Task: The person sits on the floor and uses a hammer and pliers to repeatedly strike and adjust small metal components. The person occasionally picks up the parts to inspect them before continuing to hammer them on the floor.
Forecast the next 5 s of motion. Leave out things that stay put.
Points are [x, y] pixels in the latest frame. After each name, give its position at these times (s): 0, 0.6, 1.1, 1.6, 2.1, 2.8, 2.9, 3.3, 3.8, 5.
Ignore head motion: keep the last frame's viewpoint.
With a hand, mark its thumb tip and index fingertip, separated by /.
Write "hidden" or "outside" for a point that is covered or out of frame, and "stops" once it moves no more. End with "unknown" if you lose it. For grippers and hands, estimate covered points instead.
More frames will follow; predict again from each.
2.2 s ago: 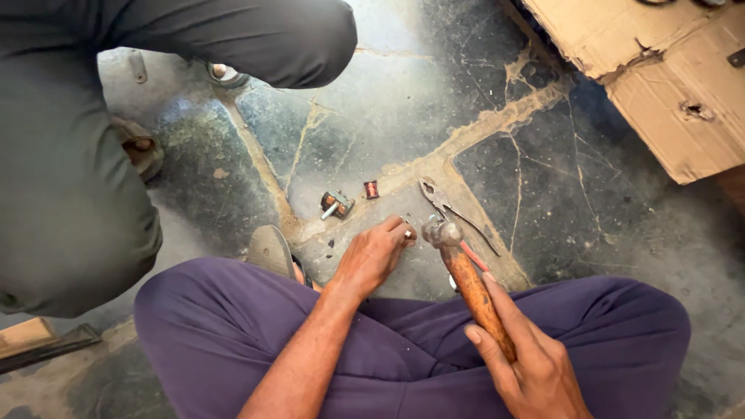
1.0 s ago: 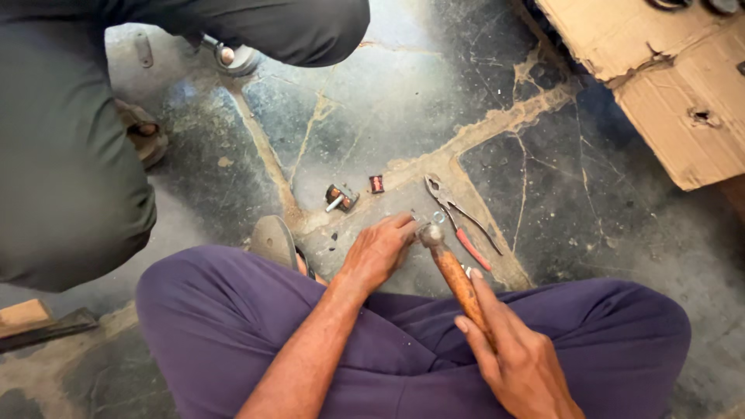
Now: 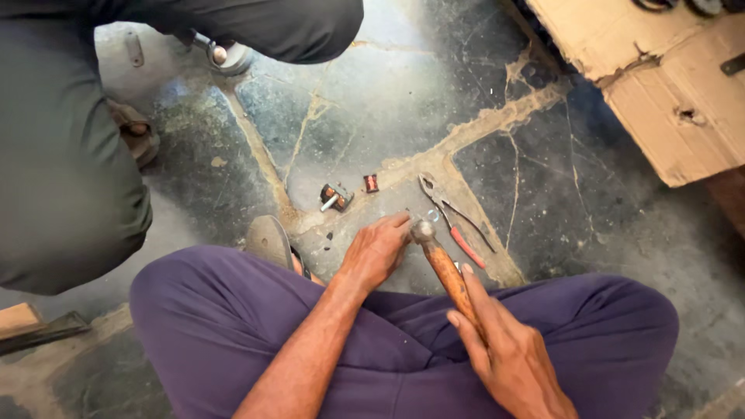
wooden-handled ball-peen hammer: [448, 278] [469, 277] [486, 285] [473, 279] [494, 282] [470, 280] [496, 296] [488, 289] [503, 302] [472, 187]
small metal plate with round center: hidden [411, 230] [413, 231] [411, 230] [413, 233] [407, 231] [408, 230] [410, 229] [408, 227] [432, 217]
right hand: [456, 318]/[472, 268] [468, 318]/[489, 265] [478, 324]/[507, 272] [471, 320]/[497, 269] [486, 319]/[515, 267] [467, 322]/[493, 270] [480, 329]/[514, 279] [480, 331]/[512, 283] [487, 333]/[523, 294] [431, 226]/[428, 228]

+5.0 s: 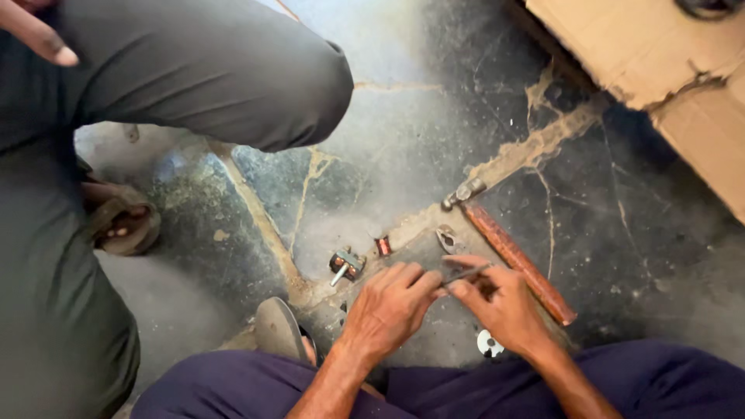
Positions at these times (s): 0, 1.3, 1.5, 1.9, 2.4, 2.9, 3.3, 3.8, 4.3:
small metal plate with round center: [456, 276] hidden hidden hidden hidden [401, 286] [401, 286] [405, 285] [395, 283]

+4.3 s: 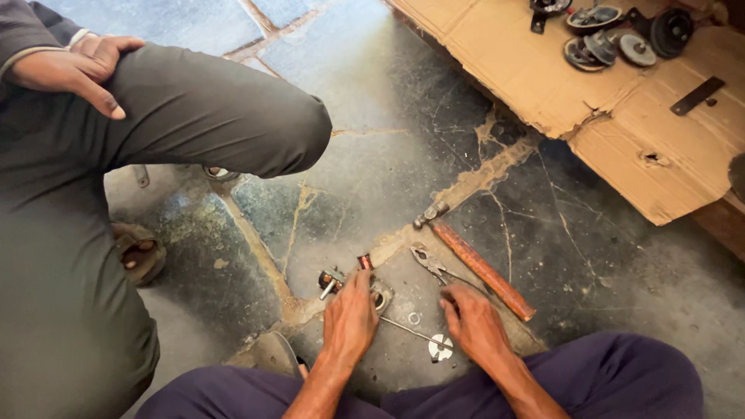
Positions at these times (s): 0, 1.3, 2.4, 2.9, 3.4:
small metal plate with round center: [380, 298] [363, 286] [376, 285] [379, 288] [369, 290]
left hand: [370, 296]/[368, 274] [426, 284]/[436, 267] [385, 275]/[378, 257] [392, 280]/[386, 264] [385, 277]/[379, 261]
right hand: [443, 304]/[444, 290] [408, 292]/[411, 284] [446, 301]/[446, 293] [454, 349]/[451, 345] outside

